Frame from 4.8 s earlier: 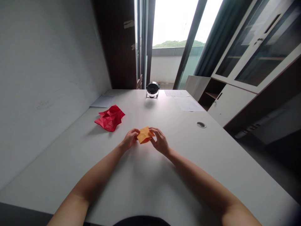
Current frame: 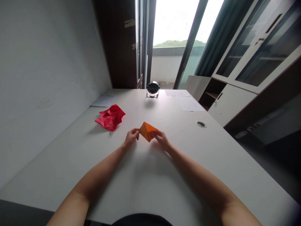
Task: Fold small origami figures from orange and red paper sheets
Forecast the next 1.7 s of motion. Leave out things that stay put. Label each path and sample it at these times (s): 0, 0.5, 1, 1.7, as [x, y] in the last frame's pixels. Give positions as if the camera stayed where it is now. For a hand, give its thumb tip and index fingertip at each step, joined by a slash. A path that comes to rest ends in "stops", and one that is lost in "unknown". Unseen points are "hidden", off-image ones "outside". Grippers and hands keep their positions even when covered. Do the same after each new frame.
orange origami paper: [148, 131] [147, 132] [148, 134] [143, 144]
left hand: [140, 131]/[141, 131] [145, 136]/[146, 129] [145, 136]/[146, 131] [146, 137]/[146, 139]
right hand: [152, 132]/[150, 134] [149, 136]/[149, 136] [151, 134]/[151, 131] [147, 140]/[150, 143]

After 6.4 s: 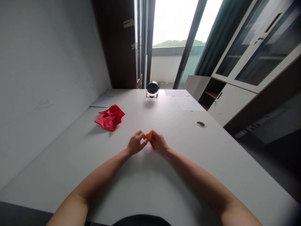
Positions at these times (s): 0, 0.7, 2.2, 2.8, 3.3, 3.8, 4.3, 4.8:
left hand: [147, 140]/[145, 140] [142, 137]/[145, 132] [142, 133]/[142, 133] [144, 135]/[143, 133] [145, 136]/[145, 139] stops

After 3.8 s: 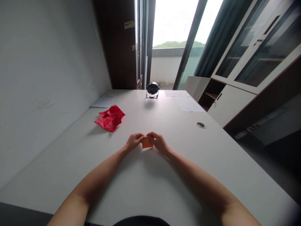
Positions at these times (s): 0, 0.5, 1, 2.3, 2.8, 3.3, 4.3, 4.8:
orange origami paper: [147, 143] [147, 140] [149, 140] [149, 141] [149, 141] [149, 139] [148, 137] [147, 134]

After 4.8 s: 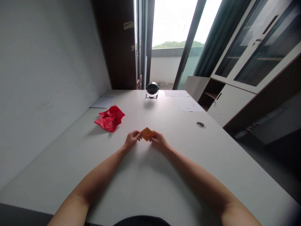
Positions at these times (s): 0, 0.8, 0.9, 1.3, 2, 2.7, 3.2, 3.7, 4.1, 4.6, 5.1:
left hand: [142, 134]/[142, 135] [144, 136]/[144, 138] [143, 135]/[143, 137] [142, 134]/[143, 136] [142, 134]/[142, 136] [144, 137]/[145, 136] [144, 137]/[145, 137] [145, 138]/[146, 137] [144, 137]/[145, 137] [145, 137]/[145, 137] [147, 142]/[148, 136]

